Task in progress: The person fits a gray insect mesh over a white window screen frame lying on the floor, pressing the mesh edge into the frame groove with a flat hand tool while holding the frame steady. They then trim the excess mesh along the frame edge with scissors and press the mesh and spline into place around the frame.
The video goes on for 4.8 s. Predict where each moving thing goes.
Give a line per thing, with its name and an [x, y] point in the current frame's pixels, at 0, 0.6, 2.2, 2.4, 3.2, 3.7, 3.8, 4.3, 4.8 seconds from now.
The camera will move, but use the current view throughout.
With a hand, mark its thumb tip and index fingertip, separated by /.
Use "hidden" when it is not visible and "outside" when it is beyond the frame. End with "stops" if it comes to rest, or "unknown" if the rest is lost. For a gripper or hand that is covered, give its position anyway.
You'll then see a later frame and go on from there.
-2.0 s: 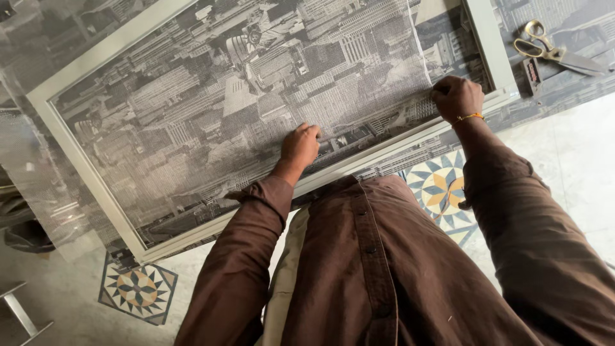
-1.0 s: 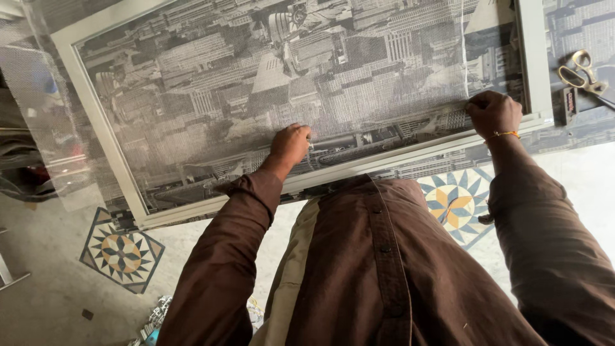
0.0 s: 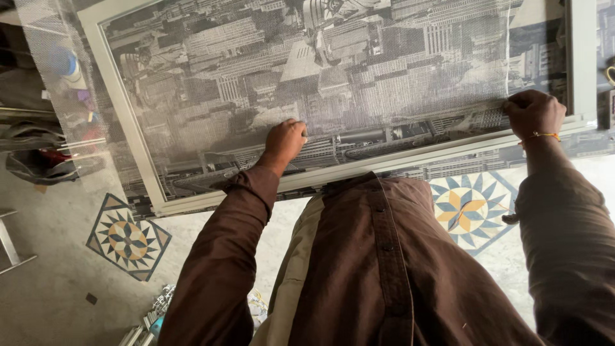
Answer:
gray insect mesh sheet: [272, 65] [271, 67] [384, 63] [406, 62] [398, 63] [405, 57] [408, 59] [415, 62] [414, 67]
left hand: [306, 141]/[303, 135] [292, 144]/[290, 140] [373, 142]/[373, 132] [399, 133]/[399, 129] [397, 127]/[395, 121] [384, 125]/[390, 118] [383, 128]/[386, 120] [369, 134]/[370, 124] [355, 136]/[353, 126]

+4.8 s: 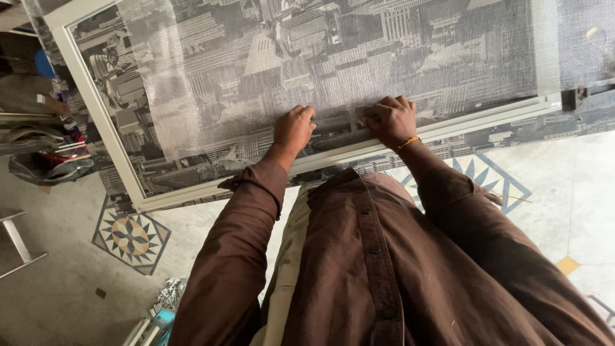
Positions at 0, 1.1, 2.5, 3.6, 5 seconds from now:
gray insect mesh sheet: [365, 56] [339, 67] [315, 73] [306, 79] [297, 75]
left hand: [315, 126]/[312, 116] [289, 126]/[291, 117] [253, 131]/[255, 126] [227, 137]/[230, 130] [200, 139]/[204, 134]
right hand: [364, 119]/[371, 116] [361, 118]/[367, 113] [346, 118]/[354, 115] stops

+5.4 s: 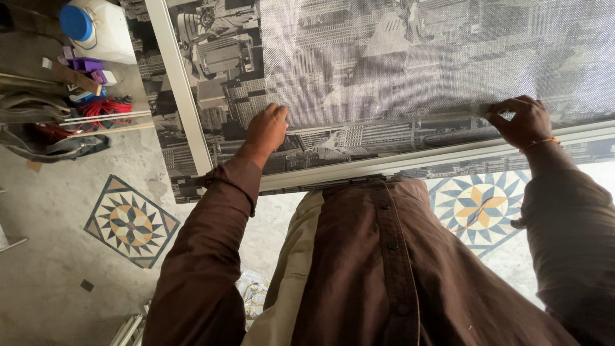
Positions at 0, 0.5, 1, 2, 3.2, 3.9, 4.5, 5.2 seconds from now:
gray insect mesh sheet: [447, 56] [446, 52] [455, 53] [364, 39] [424, 42] [424, 42] [424, 42] [555, 82]
left hand: [286, 124]/[285, 118] [277, 123]/[277, 119] [278, 119]/[265, 109] [174, 170]/[170, 171] [507, 167]/[500, 142] outside outside outside
right hand: [481, 113]/[489, 113] [481, 112]/[489, 112] [480, 113]/[487, 107] [406, 150]/[406, 142] outside outside outside outside

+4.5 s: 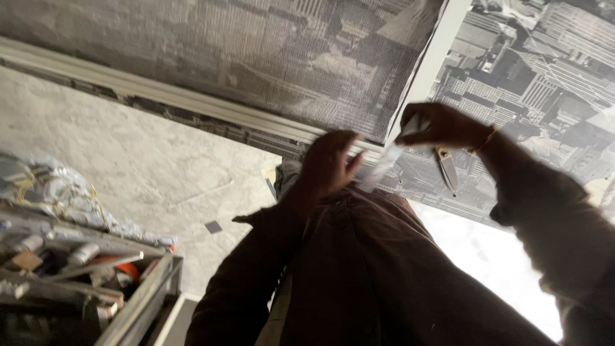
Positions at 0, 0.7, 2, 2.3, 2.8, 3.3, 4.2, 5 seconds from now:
gray insect mesh sheet: [240, 48] [301, 66] [313, 68] [312, 69] [313, 69] [312, 66] [317, 64] [312, 63]
flat metal blade tool with dark handle: [394, 152] [386, 140] [388, 101] [382, 111] [387, 112] [387, 107] [398, 110] [390, 104]
left hand: [365, 156]/[358, 136] [342, 127]/[336, 125] [358, 159]/[350, 128] [356, 158]/[351, 130] [357, 157]/[352, 131] [357, 156]/[355, 127] [362, 151]/[366, 133] [355, 145]/[358, 131]
right hand: [397, 145]/[393, 131] [393, 145]/[378, 123] [388, 96]/[398, 86] [388, 113]/[401, 108] [392, 110]/[405, 101] [393, 103]/[407, 97] [392, 108]/[407, 99] [387, 97]/[404, 91]

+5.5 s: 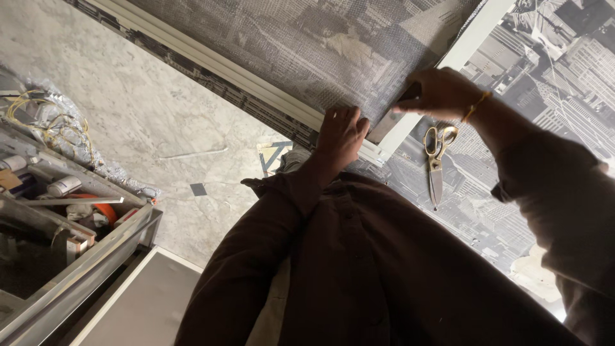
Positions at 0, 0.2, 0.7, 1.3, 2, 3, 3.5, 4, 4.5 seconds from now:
gray insect mesh sheet: [327, 43] [327, 43] [341, 40] [344, 44] [351, 33] [354, 42] [343, 37] [320, 2] outside
flat metal blade tool with dark handle: [392, 115] [390, 111] [399, 108] [327, 66] [336, 85] [363, 129] [381, 136] [321, 41] [213, 7]
left hand: [354, 139]/[359, 126] [356, 146]/[360, 129] [345, 136]/[335, 101] [268, 72]/[230, 56] [266, 74]/[245, 55] [263, 72]/[243, 54] [263, 71]/[242, 51] [186, 30]/[142, 22] [171, 14]/[130, 2]
right hand: [393, 115]/[410, 105] [391, 105]/[408, 101] [406, 103]/[413, 99] [334, 54]/[345, 50] [342, 82]/[352, 79] [364, 124]/[376, 121] [387, 142]/[393, 136] [337, 34]/[347, 35] [213, 1]/[228, 1]

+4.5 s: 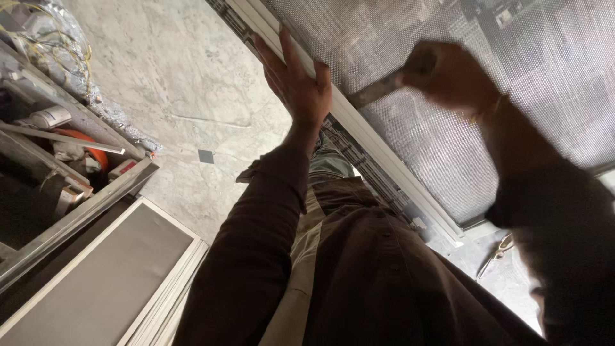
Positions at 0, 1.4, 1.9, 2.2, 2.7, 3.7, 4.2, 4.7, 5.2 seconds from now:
gray insect mesh sheet: [471, 67] [471, 88] [481, 98] [477, 95] [444, 75] [383, 4] outside [391, 8] [394, 19]
flat metal blade tool with dark handle: [386, 85] [425, 176] [440, 185] [454, 140] [459, 144] [418, 176] [450, 197] [455, 194] [452, 192]
left hand: [323, 58]/[280, 27] [318, 56]/[277, 26] [318, 53]/[275, 25] [348, 73]/[325, 42] [378, 142]/[382, 138] [358, 141]/[375, 109] [353, 140]/[364, 108] [348, 136]/[362, 96] [387, 157]/[408, 144]
right hand: [394, 83]/[404, 84] [432, 176]/[442, 175] [445, 193]/[455, 190] [480, 147]/[483, 146] [501, 138]/[474, 155] [457, 179]/[437, 186] [490, 210]/[463, 214] stops

